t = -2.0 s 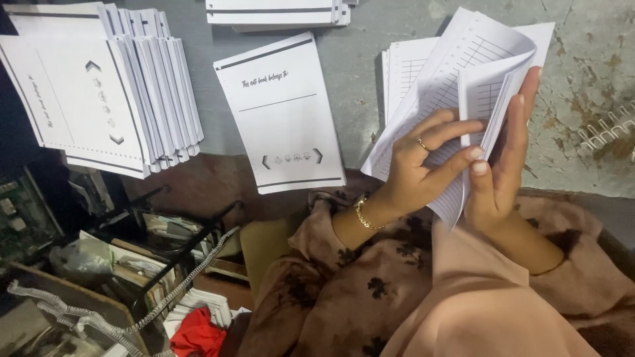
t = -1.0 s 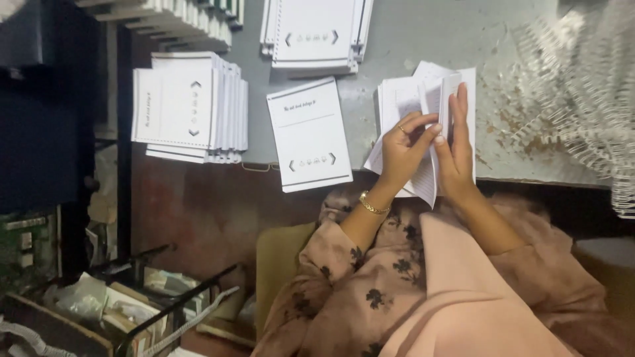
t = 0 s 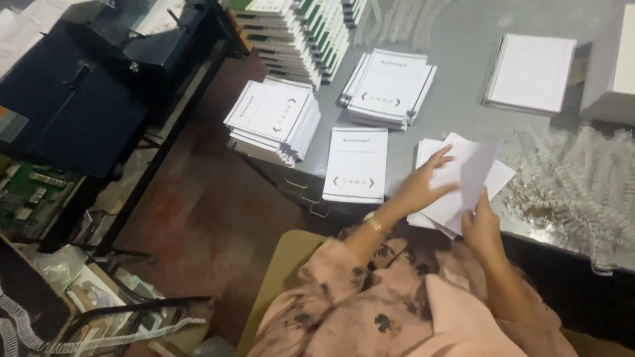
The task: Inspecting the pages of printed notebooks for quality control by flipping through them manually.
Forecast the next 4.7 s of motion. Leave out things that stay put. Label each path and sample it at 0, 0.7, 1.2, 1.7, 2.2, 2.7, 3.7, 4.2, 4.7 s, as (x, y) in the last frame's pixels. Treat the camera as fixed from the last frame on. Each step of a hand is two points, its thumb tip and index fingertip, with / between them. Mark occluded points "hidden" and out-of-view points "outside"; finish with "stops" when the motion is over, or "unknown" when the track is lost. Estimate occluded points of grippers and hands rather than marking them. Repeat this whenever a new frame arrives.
notebook page set with printed title page: (356, 165) (342, 148) (355, 170) (356, 194) (366, 165) (361, 157) (361, 156) (364, 161) (365, 171)
thin bunch of lined pages: (462, 183) (390, 178) hidden hidden hidden hidden hidden hidden hidden
left hand: (457, 187)/(451, 145) (334, 176)/(336, 165) (367, 206)/(366, 188) (326, 182)/(306, 148) (338, 164)/(328, 155) (334, 163)/(323, 148) (327, 159)/(321, 154) (327, 160)/(324, 157) (336, 168)/(329, 161)
right hand: (467, 211)/(484, 187) (414, 192)/(422, 173) (382, 182)/(377, 175) (384, 188)/(382, 174) (385, 156)/(392, 130) (376, 156)/(385, 130) (392, 156)/(392, 141) (394, 160)/(388, 148) (389, 160)/(384, 151)

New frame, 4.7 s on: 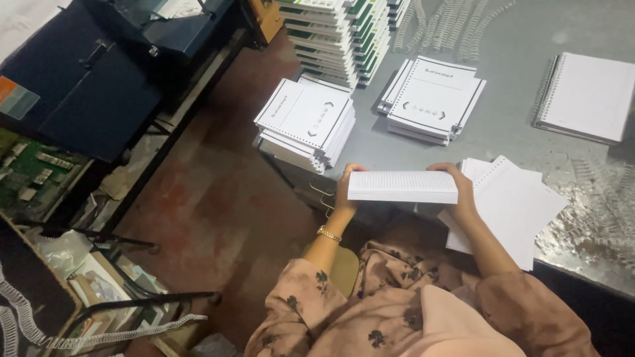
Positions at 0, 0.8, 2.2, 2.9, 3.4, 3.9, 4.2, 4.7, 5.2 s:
notebook page set with printed title page: (403, 186) (425, 137) (433, 92) stops
notebook page set with printed title page: (302, 113) (302, 113) (302, 113) (300, 111) (360, 138) (401, 187) (389, 184) (392, 179) (395, 182)
stack of lined punched pages: (510, 208) (510, 208) (510, 208) (510, 208) (510, 208) (510, 208) (510, 208) (510, 208) (512, 222)
left hand: (370, 180)/(363, 173) (345, 158)/(366, 158) (363, 165)/(372, 169) (368, 170)/(371, 171) (338, 176)/(370, 193) (379, 177)/(381, 178) (372, 177)/(359, 165) (415, 200)/(416, 190) (460, 238)/(451, 225)
right hand: (434, 179)/(431, 169) (463, 156)/(476, 146) (402, 132)/(401, 128) (320, 143)/(321, 143) (405, 131)/(407, 133) (385, 230)/(385, 223) (379, 236)/(385, 219) (511, 267)/(508, 300) (536, 257)/(538, 257)

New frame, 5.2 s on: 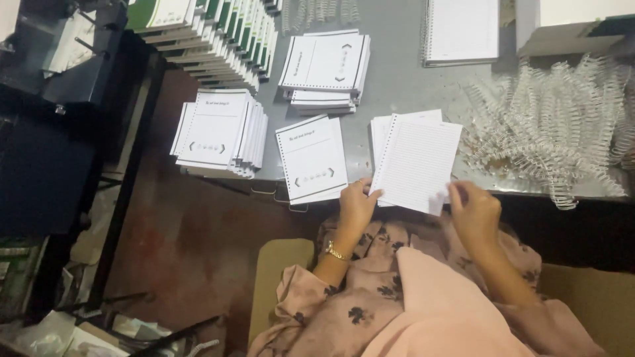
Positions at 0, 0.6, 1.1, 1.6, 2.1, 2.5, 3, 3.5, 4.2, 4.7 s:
stack of lined punched pages: (417, 164) (414, 166) (403, 179) (417, 153) (415, 155) (419, 162) (422, 160) (419, 159) (422, 162) (423, 172)
left hand: (385, 192)/(375, 182) (387, 199)/(375, 190) (380, 174)/(359, 166) (401, 159)/(382, 128) (394, 153)/(385, 143) (393, 163)/(391, 152) (394, 142)/(385, 127) (403, 139)/(408, 133) (394, 148)/(396, 154) (401, 156)/(392, 155)
right hand: (450, 187)/(453, 186) (438, 186)/(448, 173) (427, 206)/(432, 182) (449, 163)/(458, 134) (435, 167)/(437, 151) (442, 165)/(441, 159) (440, 160)/(448, 148) (437, 142)/(451, 117) (449, 143)/(451, 130) (447, 155)/(451, 142)

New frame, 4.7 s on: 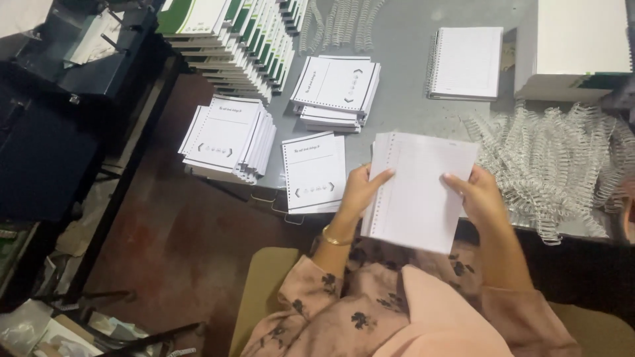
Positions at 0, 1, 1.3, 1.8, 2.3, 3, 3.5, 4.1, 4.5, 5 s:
stack of lined punched pages: (419, 191) (398, 148) (399, 129) stops
left hand: (400, 174)/(391, 173) (408, 159)/(416, 155) (414, 166)/(421, 159) (413, 172)/(420, 165) (412, 171)/(419, 163) (415, 174)/(416, 165) (415, 176)/(414, 165) (417, 178)/(415, 169) (416, 176)/(415, 167) (414, 173)/(414, 161)
right hand: (442, 177)/(447, 166) (417, 158)/(427, 135) (418, 154)/(427, 133) (420, 162)/(432, 143) (420, 162)/(430, 142) stops

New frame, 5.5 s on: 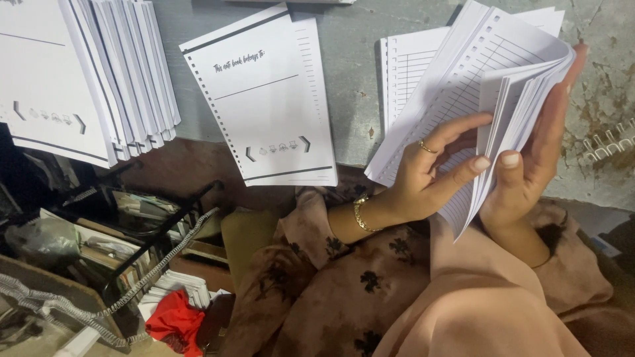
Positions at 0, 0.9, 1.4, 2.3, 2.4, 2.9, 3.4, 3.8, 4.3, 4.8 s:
notebook page set with printed title page: (260, 96) (260, 96) (260, 96) (260, 96) (268, 99) (283, 125) (323, 213) (307, 124) (300, 101) (293, 93)
stack of lined punched pages: (470, 107) (469, 106) (463, 138) (470, 159) stops
thin bunch of lined pages: hidden (513, 117) (515, 151) (470, 143) (459, 158) (326, 174) hidden hidden hidden hidden
left hand: (481, 163)/(486, 117) (484, 164)/(492, 132) (491, 157)/(500, 119) (362, 216)/(350, 164) (291, 182)/(288, 169) (282, 214)/(273, 191) (272, 246)/(196, 172) (237, 163)/(224, 143) (239, 140)/(209, 118) (232, 152)/(214, 130)
right hand: (510, 149)/(561, 85) (510, 149)/(565, 84) (525, 161)/(588, 101) (484, 193)/(529, 141) (475, 205)/(516, 151) (336, 203)/(365, 150) (315, 325)/(306, 255) (351, 185)/(346, 162) (326, 132)/(338, 88) (344, 115)/(354, 76)

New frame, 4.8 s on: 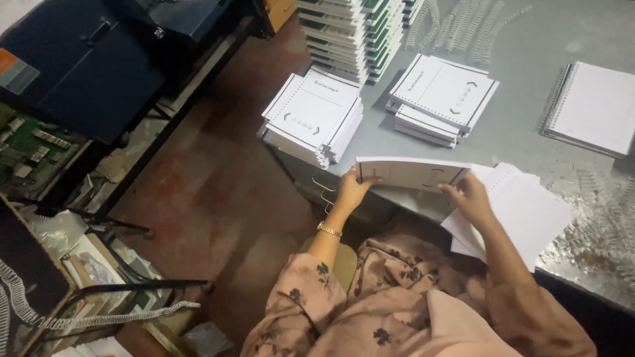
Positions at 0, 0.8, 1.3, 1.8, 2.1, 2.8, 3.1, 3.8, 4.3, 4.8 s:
notebook page set with printed title page: (412, 176) (444, 108) (454, 94) (448, 96) stops
notebook page set with printed title page: (315, 108) (315, 108) (315, 108) (315, 108) (314, 111) (311, 109) (309, 80) (411, 185) (401, 185) (412, 186)
stack of lined punched pages: (513, 213) (513, 213) (513, 213) (513, 213) (513, 213) (513, 213) (513, 213) (513, 213) (513, 213) (532, 235)
left hand: (382, 177)/(366, 172) (362, 161)/(360, 156) (280, 155)/(287, 149) (301, 152)/(304, 157) (293, 152)/(296, 156) (283, 150)/(295, 154) (278, 148)/(297, 150) (386, 187)/(385, 174) (377, 183)/(368, 167) (532, 209)/(539, 207)
right hand: (443, 187)/(452, 173) (477, 115)/(485, 116) (479, 124)/(470, 110) (322, 146)/(312, 140) (315, 147)/(301, 141) (311, 151)/(298, 141) (334, 94)/(326, 80) (438, 245)/(428, 236) (537, 278)/(525, 297) (505, 270)/(496, 276)

